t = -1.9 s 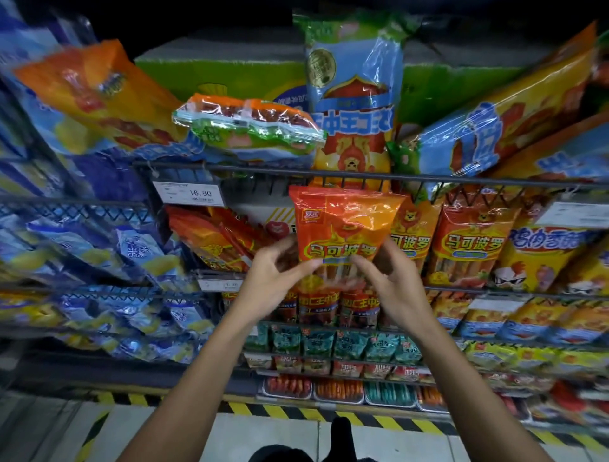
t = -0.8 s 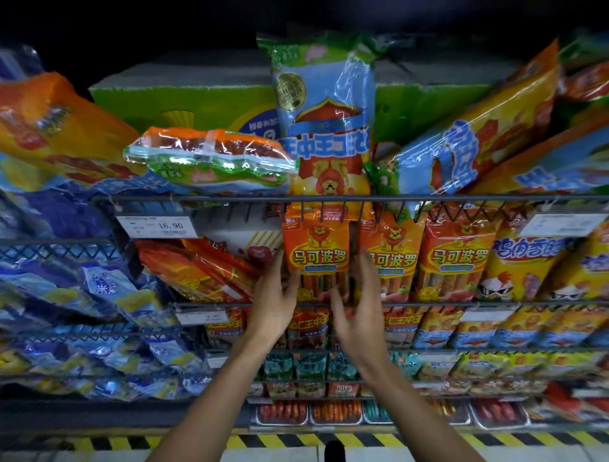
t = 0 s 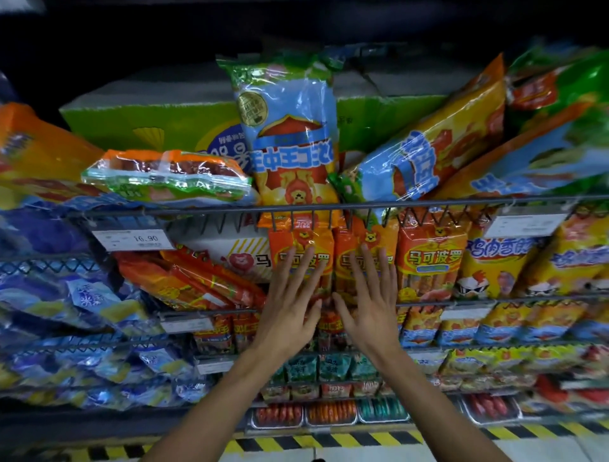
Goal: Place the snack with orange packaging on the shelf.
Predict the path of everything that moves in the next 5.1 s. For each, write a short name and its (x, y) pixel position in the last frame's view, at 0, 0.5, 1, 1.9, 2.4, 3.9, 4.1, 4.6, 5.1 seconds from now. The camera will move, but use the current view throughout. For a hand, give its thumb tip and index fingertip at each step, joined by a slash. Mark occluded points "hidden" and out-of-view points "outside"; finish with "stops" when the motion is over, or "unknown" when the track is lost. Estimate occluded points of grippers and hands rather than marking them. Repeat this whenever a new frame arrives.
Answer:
orange-red sausage pack: (214, 276) (214, 276) (214, 276) (245, 261) (249, 268) (235, 258) (234, 260) (235, 258) (232, 255)
left hand: (323, 297)/(321, 257) (314, 281)/(310, 244) (218, 329)/(216, 295) (202, 304)/(197, 270) (211, 303)/(203, 264) (216, 283)/(209, 253) (236, 313)/(229, 275) (260, 297)/(258, 260) (258, 293)/(257, 258)
right hand: (335, 290)/(357, 253) (352, 285)/(360, 251) (260, 324)/(256, 288) (242, 289)/(262, 259) (253, 297)/(252, 289) (261, 283)/(274, 260) (281, 288)/(308, 258) (282, 284)/(312, 251) (278, 258)/(310, 225)

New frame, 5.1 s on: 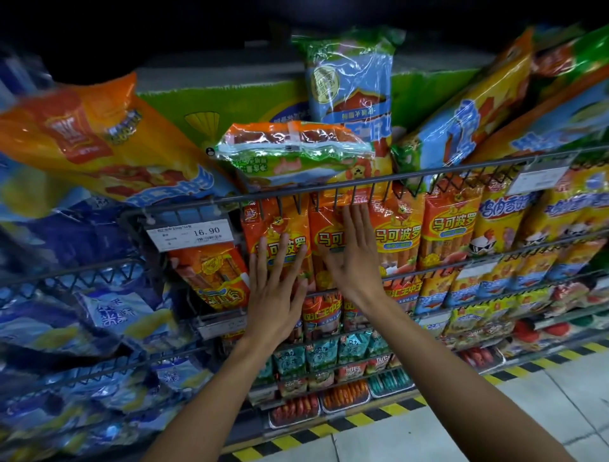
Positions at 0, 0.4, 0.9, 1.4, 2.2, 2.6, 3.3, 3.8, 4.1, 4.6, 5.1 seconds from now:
orange-red sausage pack: (278, 244) (278, 248) (270, 254) stops
orange-red sausage pack: (211, 273) (211, 273) (211, 273) (212, 266) (249, 284) (267, 314) (160, 364) (216, 383) (221, 361) (230, 335) (230, 273)
left hand: (306, 279)/(300, 244) (297, 291)/(290, 252) (251, 313)/(245, 278) (218, 329)/(195, 288) (211, 343)/(187, 311) (268, 382)/(279, 377) (168, 376)/(157, 356) (207, 391)/(201, 360) (217, 391)/(199, 350) (225, 378)/(216, 343) (207, 307)/(188, 274)
right hand: (323, 241)/(349, 205) (325, 269)/(351, 234) (318, 281)/(327, 248) (197, 282)/(226, 237) (257, 304)/(273, 287) (295, 326)/(301, 318) (240, 410)/(256, 346) (229, 395)/(223, 371) (227, 385)/(235, 356) (240, 369)/(246, 325) (234, 299)/(247, 282)

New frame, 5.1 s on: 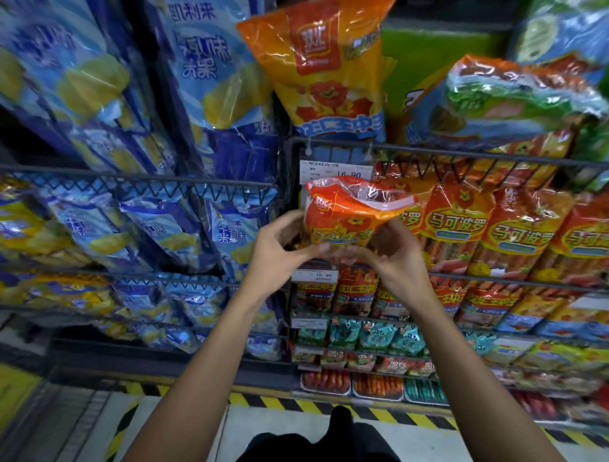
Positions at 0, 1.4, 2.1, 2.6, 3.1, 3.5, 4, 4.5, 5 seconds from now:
orange-red sausage pack: (350, 221) (333, 228) (330, 221) stops
left hand: (326, 246)/(315, 212) (315, 236)/(300, 212) (314, 231)/(298, 212) (314, 238)/(298, 212) (359, 243)/(345, 205) (348, 265)/(341, 227) (343, 274)/(346, 232) (350, 254)/(351, 210) (311, 128)/(269, 82)
right hand: (349, 246)/(369, 233) (343, 228)/(370, 212) (346, 228)/(361, 208) (331, 253)/(351, 219) (361, 233)/(396, 197) (361, 261)/(386, 225) (369, 271)/(383, 232) (432, 266)/(435, 217) (386, 165)/(412, 91)

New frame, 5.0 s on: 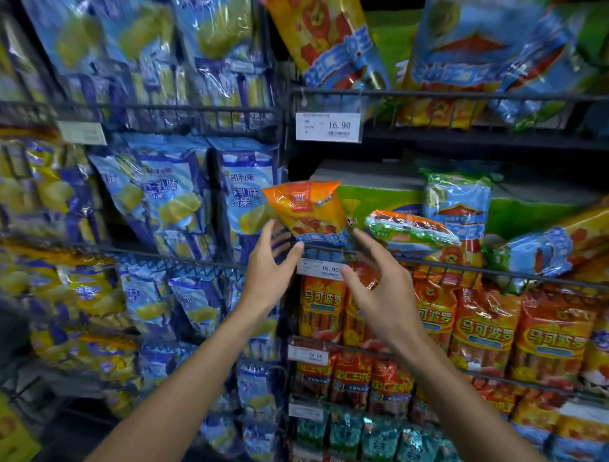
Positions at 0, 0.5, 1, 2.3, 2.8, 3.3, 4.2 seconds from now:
orange and blue lion snack bag: (310, 215) (311, 212) (330, 199) (337, 194) (331, 200) (326, 191) (328, 193)
left hand: (300, 242)/(279, 215) (291, 230)/(290, 218) (310, 215)/(303, 188) (311, 209)/(308, 185) (310, 222)/(302, 203) (333, 244)/(331, 204) (399, 249)/(385, 219)
right hand: (340, 267)/(354, 227) (328, 233)/(344, 209) (344, 211)/(355, 222) (345, 218)/(354, 244) (340, 226)/(352, 251) (330, 249)/(347, 210) (423, 251)/(429, 250)

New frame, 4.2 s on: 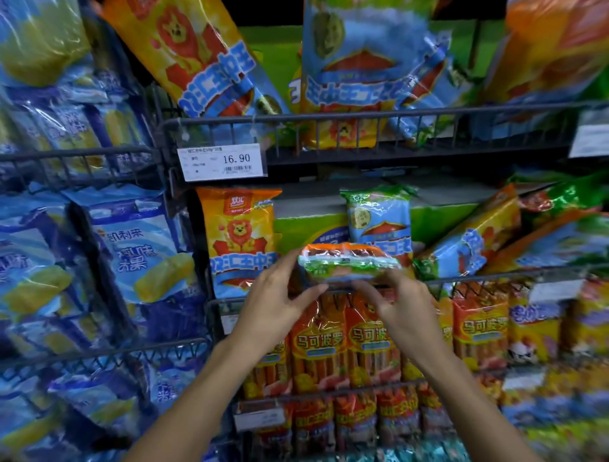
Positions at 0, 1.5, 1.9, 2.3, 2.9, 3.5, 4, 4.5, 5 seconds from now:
orange and blue lion snack bag: (347, 264) hidden (332, 277) (317, 211) (313, 237) (307, 235) (305, 229) stops
orange and blue lion snack bag: (381, 224) (381, 224) (381, 224) (381, 224) (381, 224) (381, 224) (381, 224) (381, 224) (387, 238)

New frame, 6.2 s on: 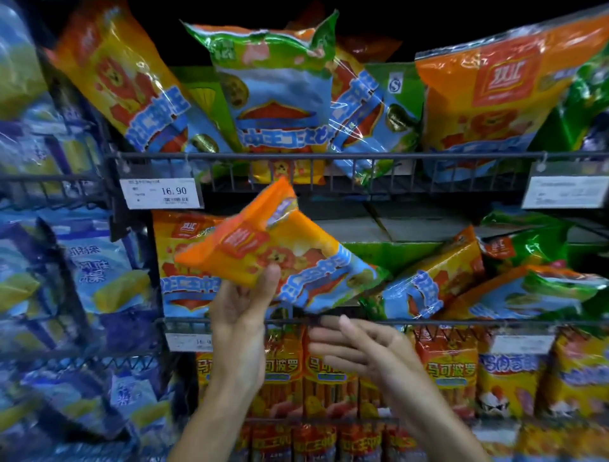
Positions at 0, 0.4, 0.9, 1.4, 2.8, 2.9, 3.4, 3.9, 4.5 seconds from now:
orange and blue lion snack bag: (281, 255) (341, 255) (322, 272) (329, 261) (328, 263) (329, 260) (338, 259) stops
orange and blue lion snack bag: (433, 281) (433, 281) (433, 281) (433, 281) (433, 281) (433, 281) (433, 281) (430, 275) (427, 248)
left hand: (283, 275)/(274, 256) (329, 264)/(322, 244) (310, 272)/(292, 229) (310, 295)/(310, 259) (291, 252)/(287, 220) (295, 264)/(294, 228) (335, 290)/(340, 269) (417, 279)/(401, 252) (413, 271)/(411, 253)
right hand: (341, 319)/(323, 318) (351, 282)/(353, 251) (343, 283)/(337, 274) (344, 257)/(355, 280) (319, 267)/(340, 222) (326, 277)/(345, 231) (381, 302)/(396, 259) (436, 330)/(455, 296) (441, 305)/(450, 273)

